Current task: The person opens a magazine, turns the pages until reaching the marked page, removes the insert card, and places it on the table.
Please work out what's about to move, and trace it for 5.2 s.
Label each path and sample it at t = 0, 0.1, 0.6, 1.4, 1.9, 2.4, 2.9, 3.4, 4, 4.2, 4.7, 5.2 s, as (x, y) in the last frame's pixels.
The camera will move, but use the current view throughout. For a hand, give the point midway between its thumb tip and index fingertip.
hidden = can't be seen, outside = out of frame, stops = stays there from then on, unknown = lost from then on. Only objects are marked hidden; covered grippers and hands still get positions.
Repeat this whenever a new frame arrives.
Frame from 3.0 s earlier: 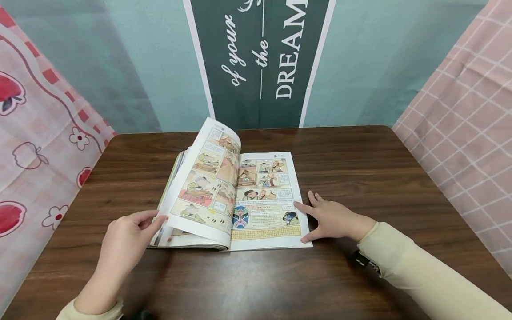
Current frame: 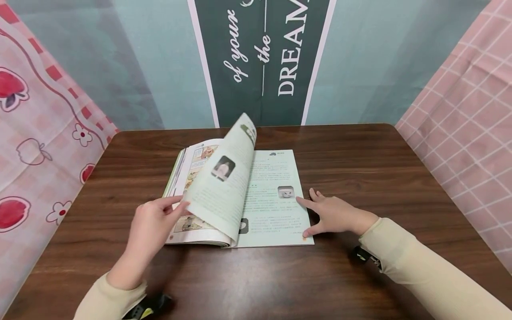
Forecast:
left hand: (190, 202) (182, 207) (162, 223) (169, 226) (226, 216) (291, 207) (300, 202) (248, 188) (195, 204) (180, 212) (166, 229) (164, 229)
right hand: (306, 218) (306, 219) (306, 222) (303, 214) (305, 207) (302, 206) (303, 201) (306, 207) (305, 218) unknown

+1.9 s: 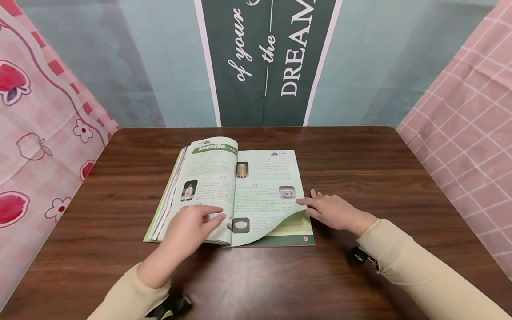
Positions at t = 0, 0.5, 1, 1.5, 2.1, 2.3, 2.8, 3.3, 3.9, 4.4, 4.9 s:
left hand: (229, 216) (295, 208) (303, 203) (252, 188) (198, 203) (183, 211) (168, 228) (166, 227) (255, 214) (300, 208) (305, 206)
right hand: (307, 207) (304, 207) (305, 202) (308, 208) (307, 219) unknown

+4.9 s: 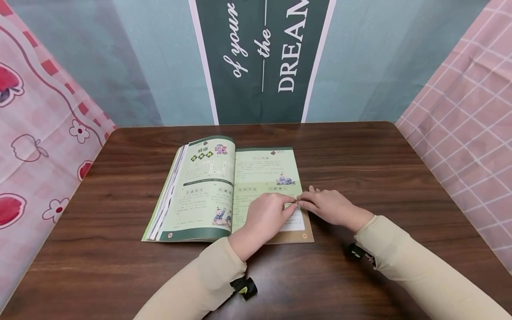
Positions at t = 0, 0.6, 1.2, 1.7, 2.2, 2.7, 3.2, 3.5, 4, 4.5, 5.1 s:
left hand: (302, 204) (249, 195) (166, 211) (158, 223) (160, 231) (162, 235) (172, 225) (227, 215) (300, 208) (298, 204) (257, 192)
right hand: (304, 203) (308, 201) (304, 218) (305, 220) (303, 219) (305, 209) (305, 205) stops

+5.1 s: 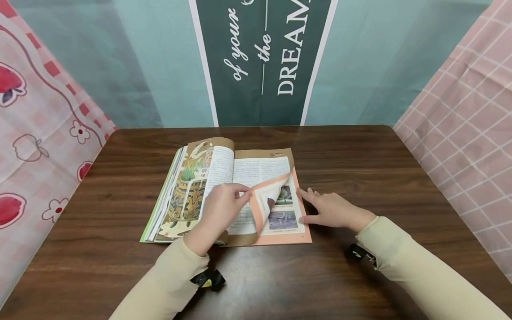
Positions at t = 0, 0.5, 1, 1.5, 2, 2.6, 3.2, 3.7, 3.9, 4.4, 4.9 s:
left hand: (257, 193) (218, 191) (180, 205) (162, 219) (160, 232) (174, 219) (275, 209) (301, 203) (299, 203) (280, 199) (222, 199)
right hand: (304, 205) (304, 214) (303, 218) unknown

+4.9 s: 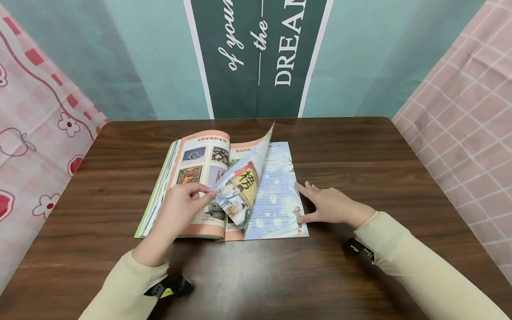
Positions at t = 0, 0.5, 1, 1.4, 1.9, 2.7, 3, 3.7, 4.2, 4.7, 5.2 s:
left hand: (218, 195) (180, 202) (155, 214) (154, 222) (188, 210) (300, 207) (303, 205) (257, 192) (193, 199) (165, 217) (159, 227)
right hand: (303, 204) (301, 211) (301, 215) (300, 215) (302, 203) (298, 201) (299, 200) (302, 206) (301, 217) (300, 216) (300, 207)

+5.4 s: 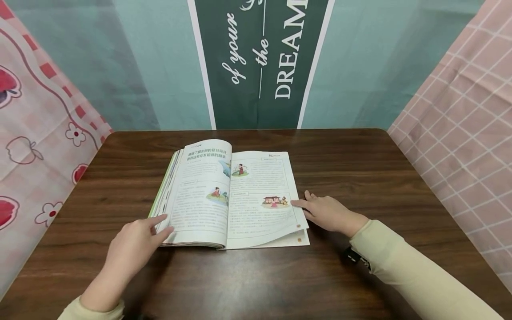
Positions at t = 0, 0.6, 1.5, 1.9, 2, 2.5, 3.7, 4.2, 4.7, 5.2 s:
white insert card with yellow sun: hidden hidden hidden hidden hidden (248, 191) (248, 191) (243, 190) (241, 188) (262, 181)
left hand: (174, 223) (275, 212) (280, 194) (265, 190) (254, 188) (192, 197) (158, 242) (159, 243) (161, 244) (161, 246)
right hand: (302, 209) (302, 205) (301, 200) (301, 202) (303, 206) (301, 213) (279, 184) (272, 181) (260, 188) (283, 180)

